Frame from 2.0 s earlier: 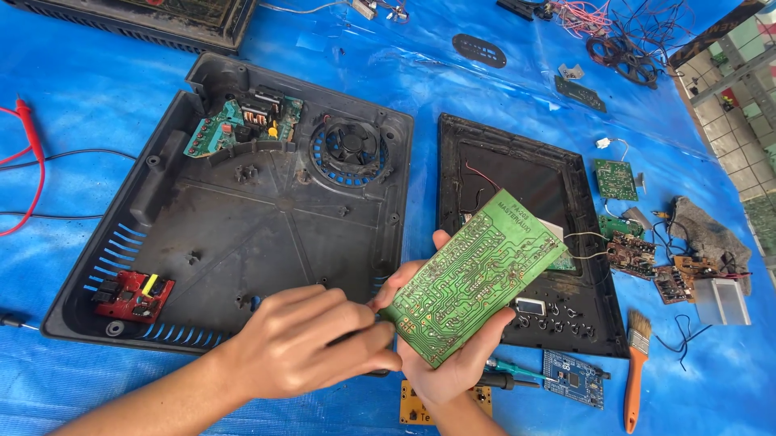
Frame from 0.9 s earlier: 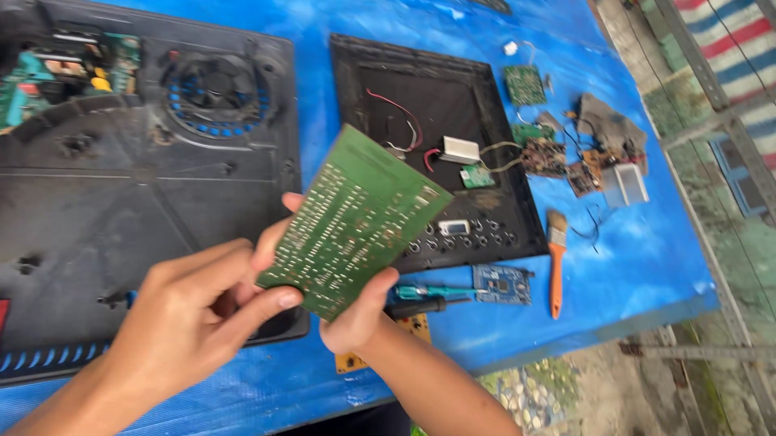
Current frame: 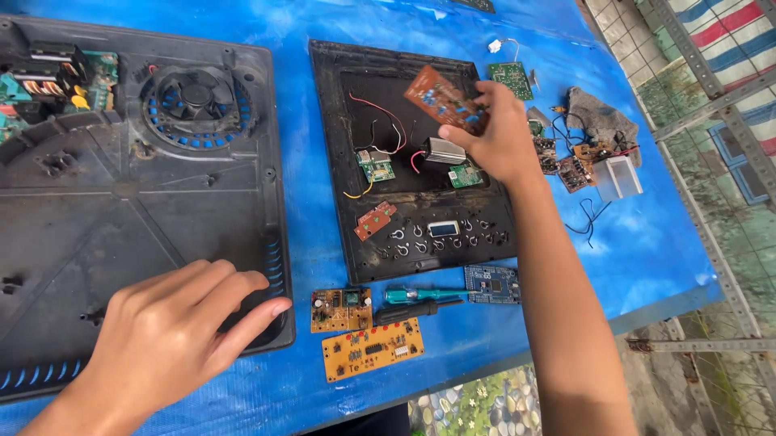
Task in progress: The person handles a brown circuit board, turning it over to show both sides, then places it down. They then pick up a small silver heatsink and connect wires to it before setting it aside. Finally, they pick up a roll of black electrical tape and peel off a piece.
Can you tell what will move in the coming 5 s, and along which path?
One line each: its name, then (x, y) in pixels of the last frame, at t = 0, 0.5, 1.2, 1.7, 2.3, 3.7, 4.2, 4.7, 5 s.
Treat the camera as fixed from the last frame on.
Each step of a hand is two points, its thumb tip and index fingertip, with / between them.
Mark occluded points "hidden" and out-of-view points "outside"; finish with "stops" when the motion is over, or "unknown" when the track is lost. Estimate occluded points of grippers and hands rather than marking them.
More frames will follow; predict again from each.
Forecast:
brown circuit board with green underside: (446, 102) (420, 107) (424, 112) stops
small silver heatsink with wires: (445, 150) (445, 150) (244, 32) (90, 172) (90, 174) (76, 180) (77, 174) (69, 173) (51, 167)
left hand: (281, 301)/(254, 293) (288, 328)/(250, 312) outside outside outside (34, 219)/(13, 170) (55, 215)/(75, 204) (196, 198)/(182, 187) (165, 191)/(166, 185)
right hand: (442, 131)/(479, 85) (451, 121)/(444, 116) (265, 60)/(269, 10) (103, 187)/(100, 150) (106, 185)/(115, 168) (185, 210)/(170, 160) (219, 168)/(185, 163) (201, 176)/(184, 179) (195, 166)/(180, 184)

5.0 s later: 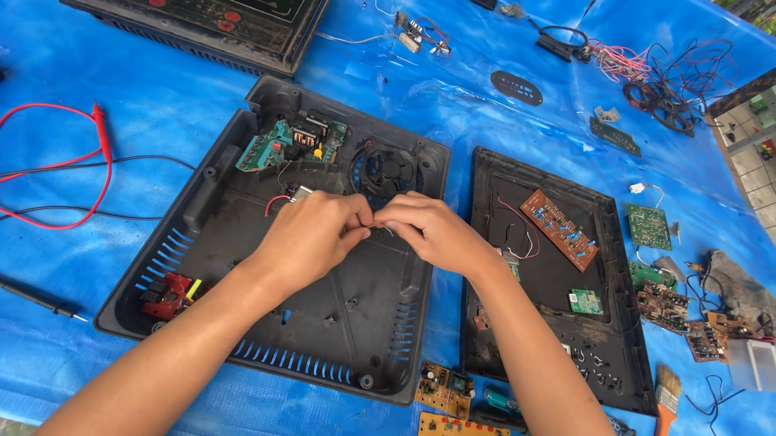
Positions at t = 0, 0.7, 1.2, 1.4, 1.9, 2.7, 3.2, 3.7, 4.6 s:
small silver heatsink with wires: (303, 194) (316, 204) (325, 211) (327, 211) hidden hidden hidden hidden (324, 220)
left hand: (361, 233)/(362, 228) (333, 215)/(338, 215) (338, 217)/(341, 214) (346, 221)/(343, 214) (345, 200)/(345, 217) (345, 198)/(346, 211) (344, 210)/(346, 215) (349, 200)/(345, 213) (343, 191)/(342, 189)
right hand: (386, 221)/(371, 230) (367, 210)/(354, 211) (363, 205)/(353, 208) (359, 208)/(349, 211) (359, 210)/(356, 204) (346, 218)/(348, 212) (342, 220)/(340, 212) (355, 214)/(341, 212) (349, 219)/(335, 223)

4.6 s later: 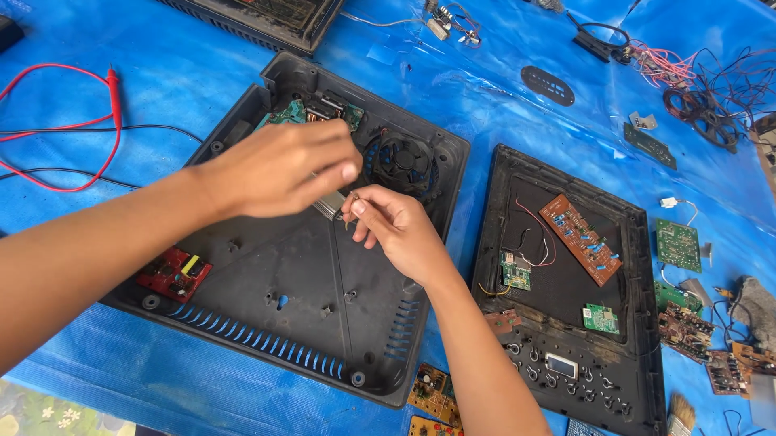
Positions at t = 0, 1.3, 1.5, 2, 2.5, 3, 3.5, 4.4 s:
left hand: (350, 173)/(351, 171) (345, 206)/(351, 208) (347, 198)/(351, 203) (353, 194)/(351, 202) (355, 226)/(336, 207) (353, 185)/(347, 189) (349, 211)/(332, 213) (355, 225)/(334, 212)

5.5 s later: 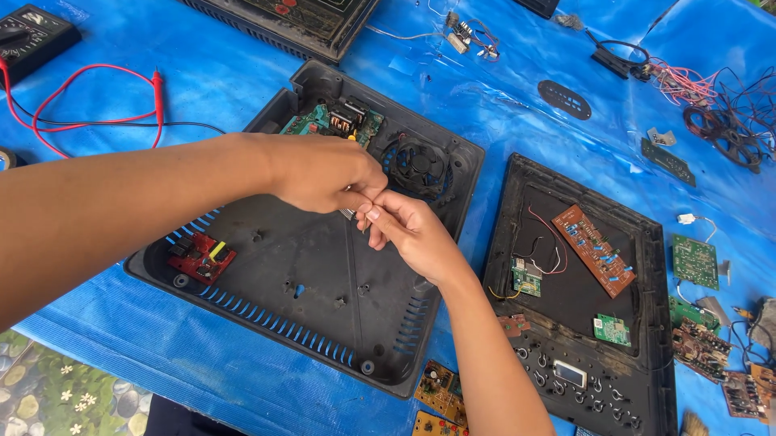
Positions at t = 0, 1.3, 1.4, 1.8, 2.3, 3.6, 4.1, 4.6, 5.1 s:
small silver heatsink with wires: (348, 213) hidden hidden hidden (349, 200) (336, 180) (344, 178) stops
left hand: (369, 208)/(354, 209) (357, 207)/(362, 203) (356, 211)/(364, 202) (368, 209)/(353, 203) (362, 175)/(358, 171) (385, 209)/(397, 210) (386, 207)/(384, 212) (389, 202)/(385, 207) (385, 207)/(382, 214)
right hand: (370, 207)/(357, 220) (371, 212)/(356, 222) (372, 212)/(356, 220) (375, 212)/(357, 219) (380, 203)/(366, 202) (422, 197)/(417, 182) outside/(741, 350) outside outside/(529, 429)

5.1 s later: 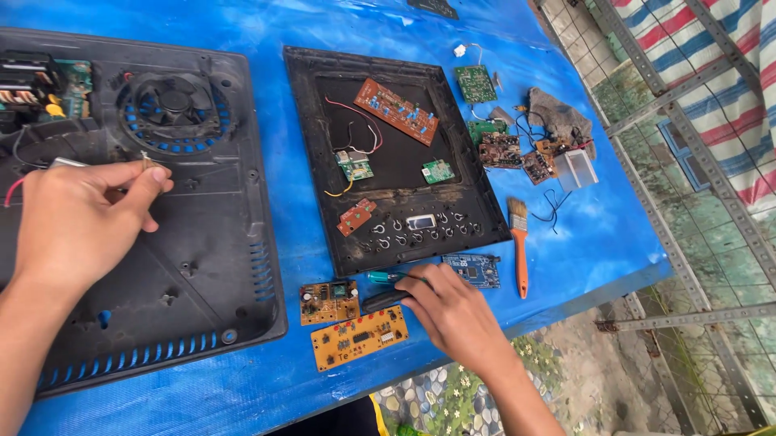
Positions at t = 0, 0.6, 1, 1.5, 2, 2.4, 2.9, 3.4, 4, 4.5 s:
small silver heatsink with wires: (68, 163) (48, 167) (50, 175) (34, 177) (35, 177) (41, 181) (50, 182) (58, 185) (52, 187) (40, 188)
left hand: (158, 173)/(164, 183) (158, 173)/(146, 216) (159, 182)/(175, 184) (148, 180)/(170, 188) (146, 179)/(167, 185) (151, 181)/(165, 194) (155, 180)/(163, 204) (160, 184)/(168, 206) (158, 182)/(167, 199) (151, 178)/(171, 187)
right hand: (402, 300)/(402, 287) (410, 311)/(404, 296) (207, 185)/(182, 179) (133, 158)/(146, 157) (137, 147)/(147, 150) (139, 144)/(182, 154) (158, 157)/(189, 162) (183, 159)/(200, 175) (170, 163)/(182, 163) (151, 151)/(157, 155)

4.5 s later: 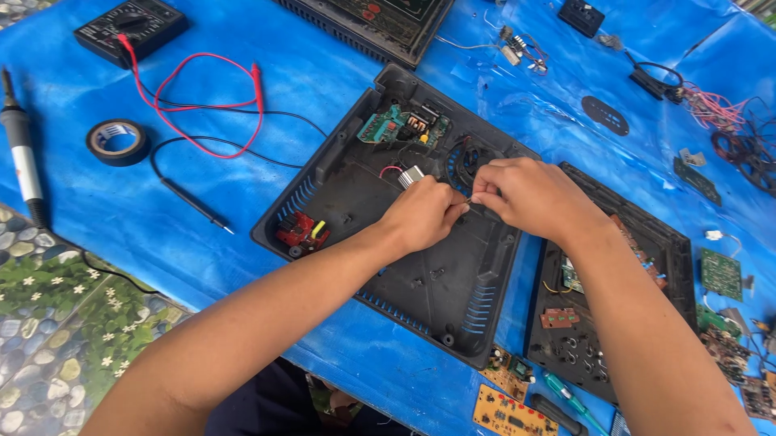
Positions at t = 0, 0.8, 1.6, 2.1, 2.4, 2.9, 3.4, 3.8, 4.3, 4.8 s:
small silver heatsink with wires: (412, 178) (408, 180) (409, 177) (410, 176) (415, 182) (423, 191) stops
roll of black electrical tape: (119, 142) (119, 142) (119, 142) (119, 142) (119, 142) (119, 142) (119, 142) (119, 142) (119, 142) (146, 142)
left hand: (460, 204)/(461, 214) (466, 210)/(465, 210) (460, 208)/(450, 213) (459, 208)/(450, 212) (457, 169)/(455, 185) (443, 143)/(454, 162) (440, 155)/(446, 171) (453, 177)/(458, 180) (175, 108)/(172, 53) (173, 165)/(138, 119)
right hand: (484, 192)/(481, 195) (481, 204)/(471, 198) (472, 197)/(463, 197) (474, 197)/(465, 198) (495, 196)/(486, 182) (733, 404)/(643, 431) unknown

